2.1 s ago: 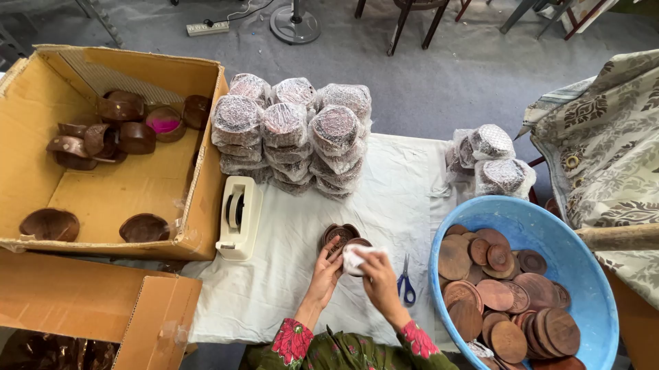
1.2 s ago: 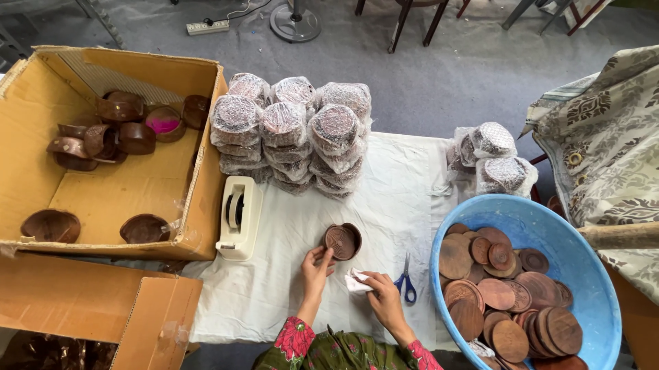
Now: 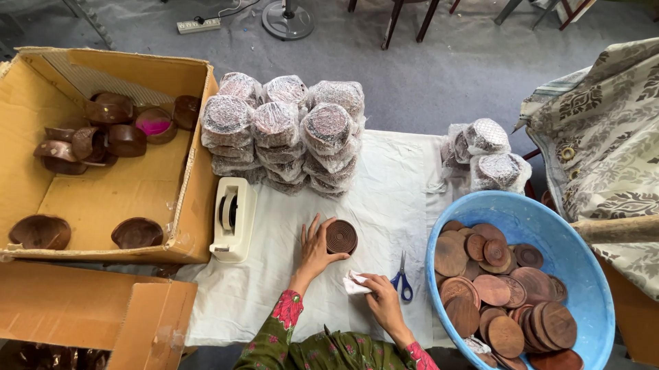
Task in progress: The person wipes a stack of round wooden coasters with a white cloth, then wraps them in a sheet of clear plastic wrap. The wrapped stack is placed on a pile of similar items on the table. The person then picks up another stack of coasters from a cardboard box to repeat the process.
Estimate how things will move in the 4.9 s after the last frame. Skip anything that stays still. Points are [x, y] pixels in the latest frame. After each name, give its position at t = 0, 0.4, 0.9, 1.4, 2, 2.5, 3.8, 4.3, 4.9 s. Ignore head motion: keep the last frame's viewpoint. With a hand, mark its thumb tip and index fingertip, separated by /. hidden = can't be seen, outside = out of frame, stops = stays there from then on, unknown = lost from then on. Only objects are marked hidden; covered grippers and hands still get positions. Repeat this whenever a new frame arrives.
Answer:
white cloth: [355, 283] [354, 283] [353, 284] [353, 285] [368, 293] [372, 291] stops
wooden coaster holder: [340, 238] [340, 238] [340, 238] [340, 242] [360, 256] [366, 258] [352, 252] [347, 254] [353, 256]
round wooden coaster: [341, 237] [339, 240] [338, 241] [340, 242] [355, 255] [340, 240] [323, 246] [319, 247] [323, 252]
left hand: [349, 257]/[331, 218] [343, 260]/[339, 222] [341, 261]/[339, 222] [338, 262]/[337, 218] [366, 278]/[344, 236] [346, 255]/[327, 227] [336, 263]/[317, 235] [329, 267]/[313, 236] [337, 269]/[324, 238]
right hand: [369, 294]/[358, 281] [369, 294]/[358, 281] [368, 295]/[358, 282] [368, 296]/[358, 283] [364, 268]/[365, 239] [384, 255]/[358, 254] [365, 254]/[360, 237] [358, 271]/[357, 236] [362, 276]/[358, 245]

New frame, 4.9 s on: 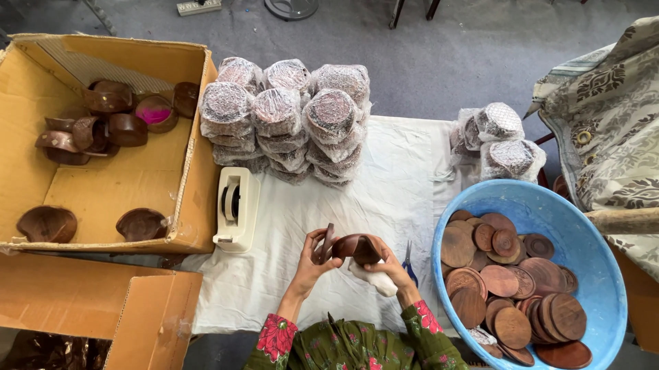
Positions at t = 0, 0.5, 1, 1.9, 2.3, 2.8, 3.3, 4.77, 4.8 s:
white cloth: [375, 277] [378, 268] [378, 267] [377, 271] [385, 272] [378, 274] [379, 277] [463, 276] [463, 277]
wooden coaster holder: [356, 248] [364, 238] [363, 237] [351, 231] stops
round wooden coaster: [326, 244] [320, 249] [319, 252] [343, 240] [350, 239] [353, 238] [355, 237] [351, 227] [351, 227]
left hand: [340, 261]/[327, 229] [326, 262]/[320, 235] [331, 268]/[319, 238] [351, 257]/[334, 220] [357, 257]/[345, 220] [358, 259]/[350, 219] [363, 258]/[353, 215] [350, 250]/[351, 211] [349, 251]/[352, 212]
right hand: [365, 268]/[362, 237] [380, 230]/[358, 238] [381, 230]/[367, 237] [375, 241]/[377, 230] [389, 251]/[389, 242] [379, 252]/[379, 243] [377, 258]/[376, 250] [472, 254]/[471, 246] [474, 254]/[473, 247]

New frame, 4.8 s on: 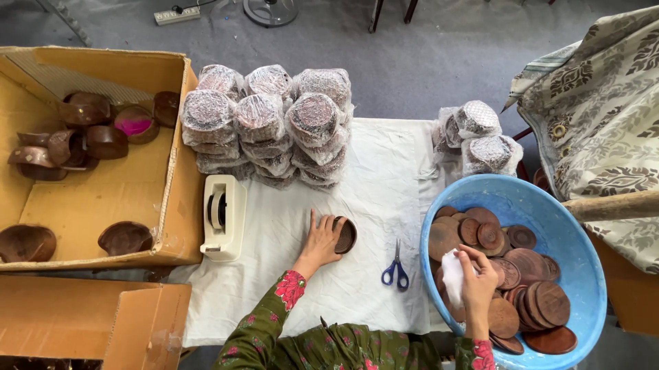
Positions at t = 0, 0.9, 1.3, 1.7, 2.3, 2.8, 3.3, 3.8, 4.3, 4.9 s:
white cloth: [452, 275] [514, 300] [506, 292] [497, 276] [347, 244] [324, 254] [332, 257] [338, 254] [365, 273] [340, 252]
round wooden coaster: [487, 276] [487, 276] [487, 276] [499, 240] [346, 248] [341, 248] [340, 250] [336, 256] [347, 254] [335, 257]
left hand: [340, 255]/[341, 217] [347, 256]/[337, 210] [355, 256]/[336, 210] [324, 227]/[317, 213] [329, 235]/[358, 230] [308, 235]/[342, 224] [308, 238]/[344, 229] [317, 240]/[346, 231] [347, 247]/[332, 226] [314, 244]/[347, 238]
right hand: [461, 252]/[460, 245] [512, 269]/[523, 268] [497, 265]/[522, 259] [508, 249]/[517, 247] [344, 260]/[349, 236] [333, 278]/[326, 253] [339, 281]/[334, 256] [341, 278]/[344, 248] [363, 257]/[358, 254] [338, 268]/[346, 241]

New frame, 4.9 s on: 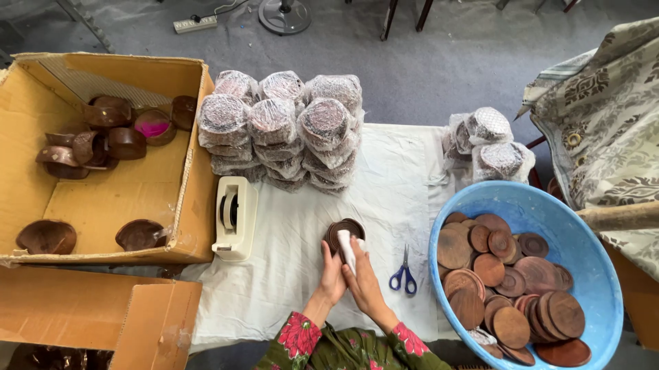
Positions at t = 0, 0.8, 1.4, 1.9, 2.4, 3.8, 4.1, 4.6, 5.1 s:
white cloth: [348, 250] [388, 261] [383, 262] [476, 248] [498, 292] [489, 256] [500, 251] [370, 281] [335, 267]
round wooden coaster: [343, 255] [350, 235] [353, 235] [343, 231] stops
round wooden coaster: [500, 244] [500, 244] [500, 244] [500, 244] [500, 244] [486, 247] [488, 236] [343, 260] [352, 256]
left hand: [322, 242]/[355, 237] [354, 255]/[341, 212] [354, 254]/[346, 215] [340, 255]/[318, 227] [329, 248]/[321, 230] [332, 250]/[322, 231] [322, 243]/[312, 230] [325, 234]/[349, 226] [326, 231]/[362, 223]
right hand: [345, 266]/[354, 239] [392, 262]/[391, 250] [388, 264]/[386, 251] [483, 260]/[492, 246] [502, 291]/[508, 298] [472, 262]/[499, 244] [486, 250]/[503, 246] [368, 284]/[366, 263] [340, 283]/[340, 252]

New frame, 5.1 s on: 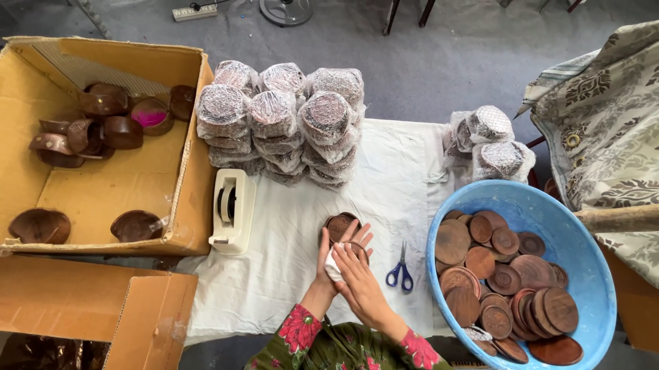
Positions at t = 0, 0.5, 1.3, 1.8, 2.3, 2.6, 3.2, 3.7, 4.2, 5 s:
white cloth: [334, 264] [344, 263] [385, 240] [347, 247] [370, 264] [378, 253] [358, 239] [364, 263] [349, 233] [403, 235]
round wooden coaster: [351, 254] [345, 250] [357, 250] [343, 249] [360, 236] [350, 244] [350, 251] [353, 239] [355, 245] [360, 239]
left hand: [325, 228]/[361, 220] [311, 227]/[344, 214] [341, 235]/[351, 224] [317, 227]/[350, 222] [366, 260]/[356, 218] [350, 236]/[359, 230] [326, 235]/[353, 222] [368, 265]/[353, 220] [343, 240]/[360, 230] [338, 255]/[325, 223]
right hand: [339, 280]/[339, 250] [346, 277]/[351, 246] [373, 237]/[377, 232] [342, 267]/[349, 236] [367, 245]/[363, 236] [365, 248]/[367, 243] [354, 253]/[360, 230] [364, 249]/[358, 248] [353, 246]/[361, 221] [408, 228]/[404, 224]

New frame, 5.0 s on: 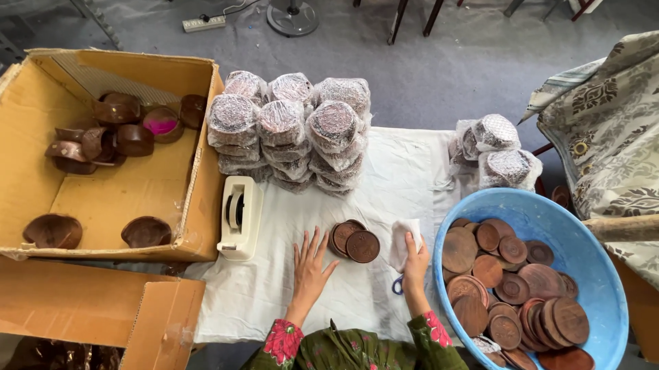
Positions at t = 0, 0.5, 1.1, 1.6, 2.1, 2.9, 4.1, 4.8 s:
white cloth: [405, 242] [373, 244] [482, 255] [471, 262] [471, 276] stops
round wooden coaster: [361, 246] [346, 235] [353, 237] [354, 236] [345, 238] stops
left hand: [339, 262]/[327, 230] [345, 263]/[329, 235] [357, 253]/[357, 209] [354, 260]/[347, 208] [331, 245]/[324, 238] [330, 239]/[324, 228] [310, 238]/[316, 230] [310, 237]/[316, 231]
right hand: [409, 235]/[406, 231] [370, 246]/[376, 234] [470, 252]/[489, 244] [463, 260]/[497, 248] [362, 238]/[365, 225] [360, 240]/[364, 227] [329, 269]/[344, 231] [395, 323]/[390, 327]

